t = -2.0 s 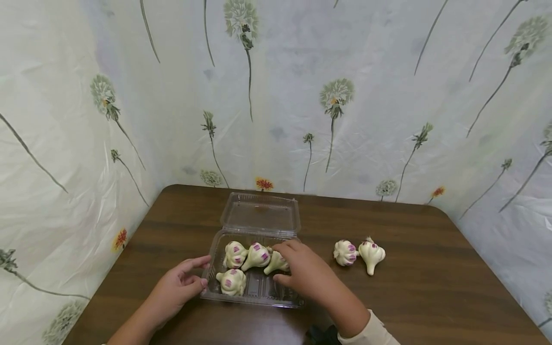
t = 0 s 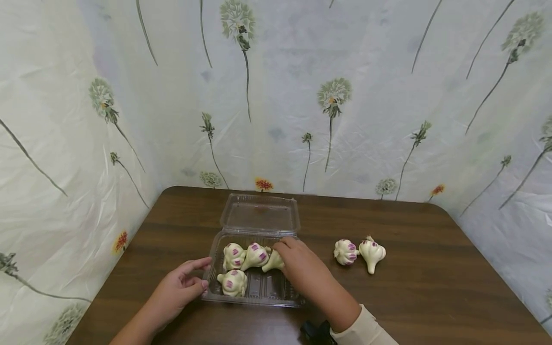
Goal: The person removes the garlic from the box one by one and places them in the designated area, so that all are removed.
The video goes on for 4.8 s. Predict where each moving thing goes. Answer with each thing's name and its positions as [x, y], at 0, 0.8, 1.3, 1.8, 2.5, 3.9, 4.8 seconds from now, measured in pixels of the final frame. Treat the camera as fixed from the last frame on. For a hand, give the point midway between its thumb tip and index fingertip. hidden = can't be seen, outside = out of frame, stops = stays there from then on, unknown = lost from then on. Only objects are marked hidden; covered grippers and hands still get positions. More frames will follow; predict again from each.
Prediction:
white garlic bulb with purple marks: [276, 260] [277, 259] [279, 255] [283, 251] [292, 245] [339, 239] [370, 239]
right hand: [288, 253] [288, 254] [290, 251] [296, 245] [304, 240] [348, 234] [380, 234]

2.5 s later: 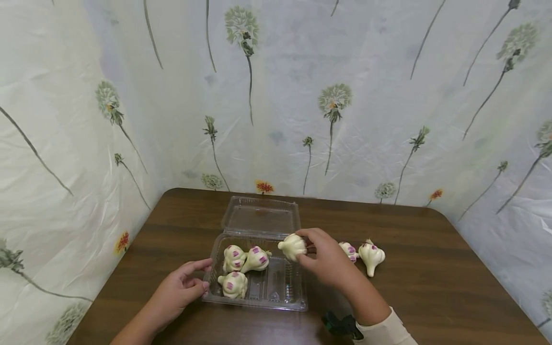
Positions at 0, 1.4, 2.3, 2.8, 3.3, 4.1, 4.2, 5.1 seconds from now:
white garlic bulb with purple marks: [293, 246] [339, 241] [370, 241] [387, 243] [397, 247] [400, 258] [399, 260] [396, 261]
right hand: [305, 242] [348, 236] [379, 236] [395, 240] [407, 244] [412, 255] stops

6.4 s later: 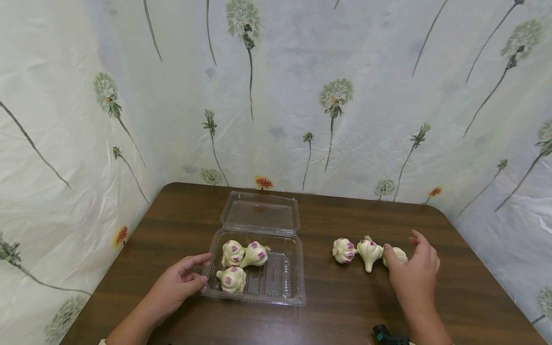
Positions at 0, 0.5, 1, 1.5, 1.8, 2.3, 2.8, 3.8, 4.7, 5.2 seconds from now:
right hand: [407, 235] [365, 236] [321, 253] [294, 258] [282, 264] [264, 267] [249, 269] [240, 271] [239, 271] [240, 266]

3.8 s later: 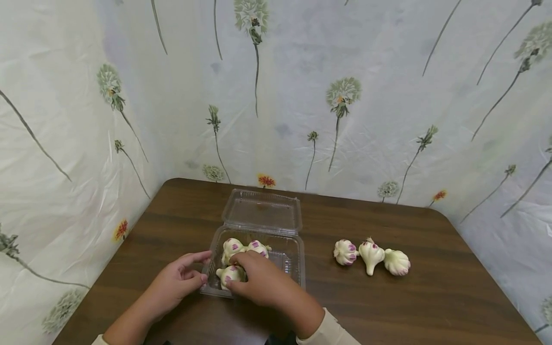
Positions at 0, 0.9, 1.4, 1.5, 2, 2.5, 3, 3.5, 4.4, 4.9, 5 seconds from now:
white garlic bulb with purple marks: [230, 278] [230, 276] [231, 272] [232, 272] [236, 268] [239, 266] [250, 260] [268, 251] [296, 248] [309, 251] [312, 252]
right hand: [240, 270] [239, 270] [240, 265] [241, 265] [245, 260] [251, 261] [262, 255] [279, 248] [307, 244] [319, 248] [322, 249]

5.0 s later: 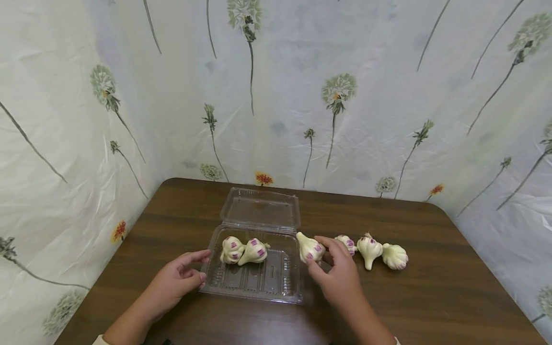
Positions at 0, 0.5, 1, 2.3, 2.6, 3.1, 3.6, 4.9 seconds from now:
white garlic bulb with purple marks: [310, 249] [320, 256] [328, 266] [346, 273] [346, 274] stops
right hand: [320, 246] [329, 251] [334, 259] [350, 265] [351, 265] [351, 265] [349, 262] [321, 260]

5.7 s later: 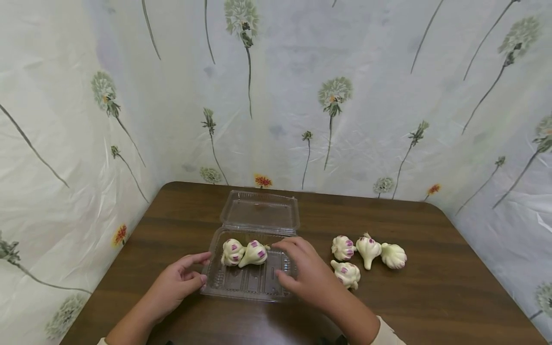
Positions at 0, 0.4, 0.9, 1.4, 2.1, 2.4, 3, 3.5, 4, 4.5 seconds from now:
right hand: [284, 255] [271, 255] [259, 252] [260, 250] [261, 252] [262, 252] [265, 250] stops

